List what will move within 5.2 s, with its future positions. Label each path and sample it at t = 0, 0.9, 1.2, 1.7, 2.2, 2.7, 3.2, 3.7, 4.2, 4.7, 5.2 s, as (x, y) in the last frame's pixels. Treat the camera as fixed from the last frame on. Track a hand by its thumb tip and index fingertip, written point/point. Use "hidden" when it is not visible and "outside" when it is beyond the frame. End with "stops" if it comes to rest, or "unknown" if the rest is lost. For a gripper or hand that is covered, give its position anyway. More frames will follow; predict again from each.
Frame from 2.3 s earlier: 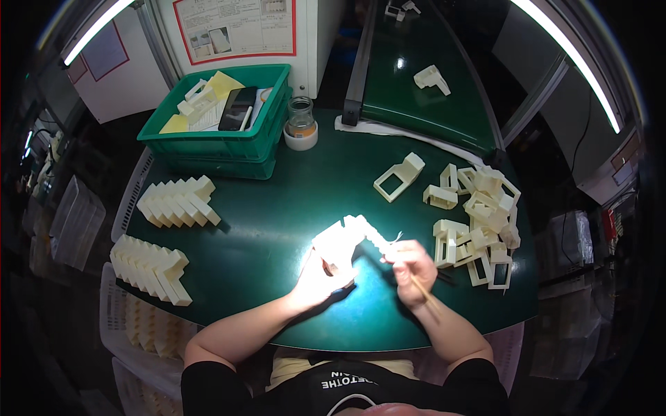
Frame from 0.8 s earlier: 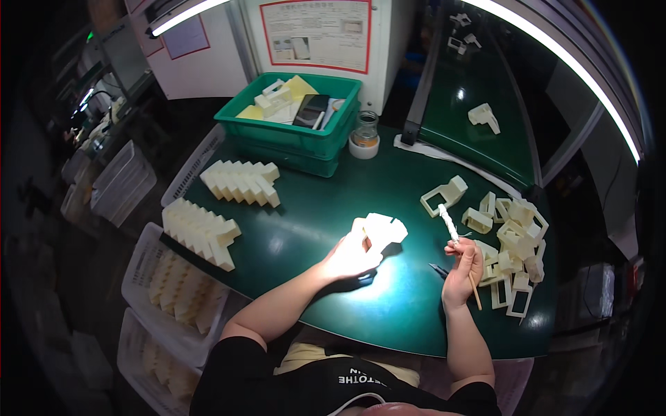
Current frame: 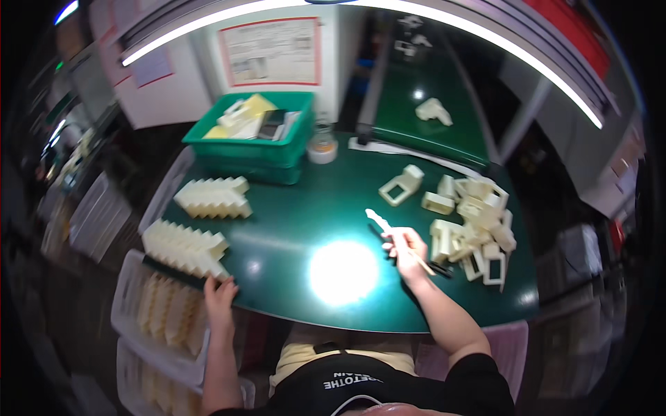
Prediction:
wooden stick with white cloth tip: (400, 241) (385, 276) (413, 240) (409, 247) (413, 244) (414, 250) (425, 250) (417, 252) (432, 244) (417, 246) (418, 244)
cream plastic frame part: (402, 185) (368, 229) (365, 241) (367, 238) (367, 237) (367, 235) (371, 237) (377, 240) (357, 224) (373, 237) (375, 241)
black trimming knife: (439, 269) (439, 269) (439, 269) (439, 269) hidden hidden hidden hidden (415, 252) (408, 235) (404, 235)
left hand: (230, 284)/(217, 272) (344, 218)/(374, 225) (341, 221)/(373, 231) (351, 228)/(376, 229) (347, 226)/(377, 233) (373, 256)/(370, 238) (378, 265)/(381, 243) (373, 262)/(368, 258) (364, 250)/(359, 222) (362, 250)/(363, 238) (370, 255)/(365, 249)
right hand: (395, 235)/(390, 235) (372, 267)/(366, 256) (417, 253)/(400, 240) (406, 248)/(402, 238) (409, 243)/(406, 237) (405, 246)/(401, 247) (427, 235)/(415, 247) (417, 243)/(406, 247) (417, 256)/(422, 241) (405, 243)/(401, 232) (398, 249)/(404, 241)

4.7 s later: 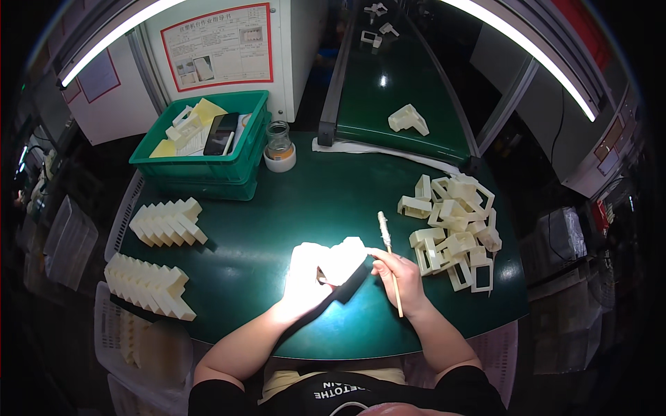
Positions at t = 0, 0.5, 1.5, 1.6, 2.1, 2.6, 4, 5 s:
wooden stick with white cloth tip: (392, 264) (393, 264) (383, 253) (379, 256) (403, 175) (357, 200) (391, 289) (419, 237)
cream plastic frame part: (340, 261) (343, 265) (283, 249) (240, 220) (200, 224) stops
cream plastic frame part: (408, 120) (408, 120) (408, 120) (408, 120) (404, 172) (328, 196) (347, 260) (322, 244)
black trimming knife: (381, 262) (377, 266) (372, 262) (366, 265) (389, 268) stops
left hand: (330, 273)/(329, 263) (340, 279)/(333, 274) (269, 259)/(267, 256) (234, 240)/(231, 236) (271, 251)/(249, 225) (333, 256)/(297, 217) (347, 280)/(337, 256) (293, 231)/(340, 237)
right hand: (378, 262)/(373, 250) (370, 271)/(377, 263) (368, 267)/(373, 255) (365, 269)/(369, 257) (383, 193)/(395, 183) (333, 215)/(341, 186) (390, 263)/(379, 285) (407, 237)/(419, 208)

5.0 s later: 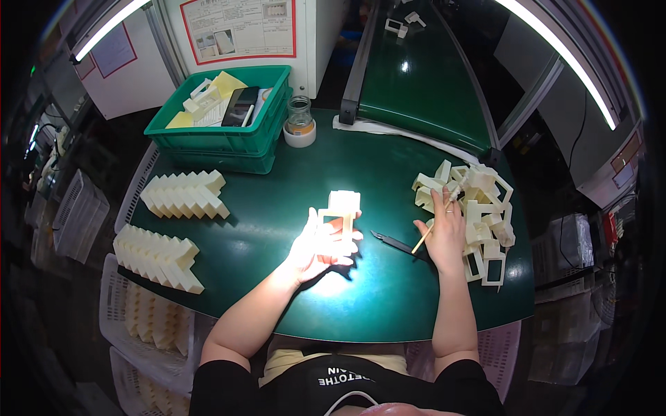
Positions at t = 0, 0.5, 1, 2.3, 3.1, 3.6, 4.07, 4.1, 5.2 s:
wooden stick with white cloth tip: (435, 223) (426, 219) (432, 227) (375, 254) (403, 249) (399, 255) (413, 250) (414, 251) (335, 278)
cream plastic frame part: (339, 220) (325, 241) (197, 272) stops
cream plastic frame part: hidden hidden hidden (351, 237) (340, 225) (344, 231) (346, 236) (345, 237) (291, 253)
left hand: (309, 206)/(357, 216) (305, 249)/(301, 246) (214, 303)/(197, 286) (342, 246)/(353, 243) (320, 219)/(360, 227) (351, 257)/(344, 232) (352, 267)/(358, 238) (352, 267)/(357, 238) (308, 282)/(317, 269)
right hand: (423, 222)/(437, 193) (419, 217)/(428, 193) (426, 216)/(437, 198) (354, 269)/(359, 263) (407, 247)/(392, 253) (391, 247)/(385, 261) (415, 234)/(409, 263) (415, 235)/(410, 264) (312, 279)/(308, 257)

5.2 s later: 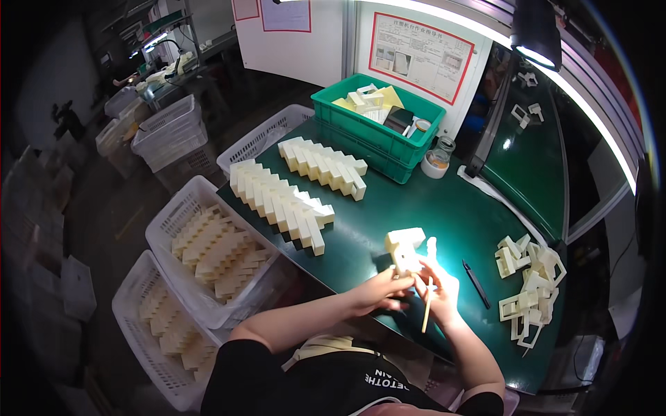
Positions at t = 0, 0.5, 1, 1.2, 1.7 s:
wooden stick with white cloth tip: (430, 284) (389, 274) (352, 260) (353, 261) (408, 241)
cream plastic frame part: (405, 251) (366, 259) (340, 240) (340, 241) (338, 236)
left hand: (410, 278)/(414, 274) (351, 291)/(340, 261) (300, 267)/(290, 247) (308, 261)/(293, 238) (302, 253)/(289, 228)
right hand: (412, 277)/(418, 259) (367, 278)/(376, 270) (340, 262)/(340, 256) (340, 265)/(341, 258) (396, 243)/(397, 230)

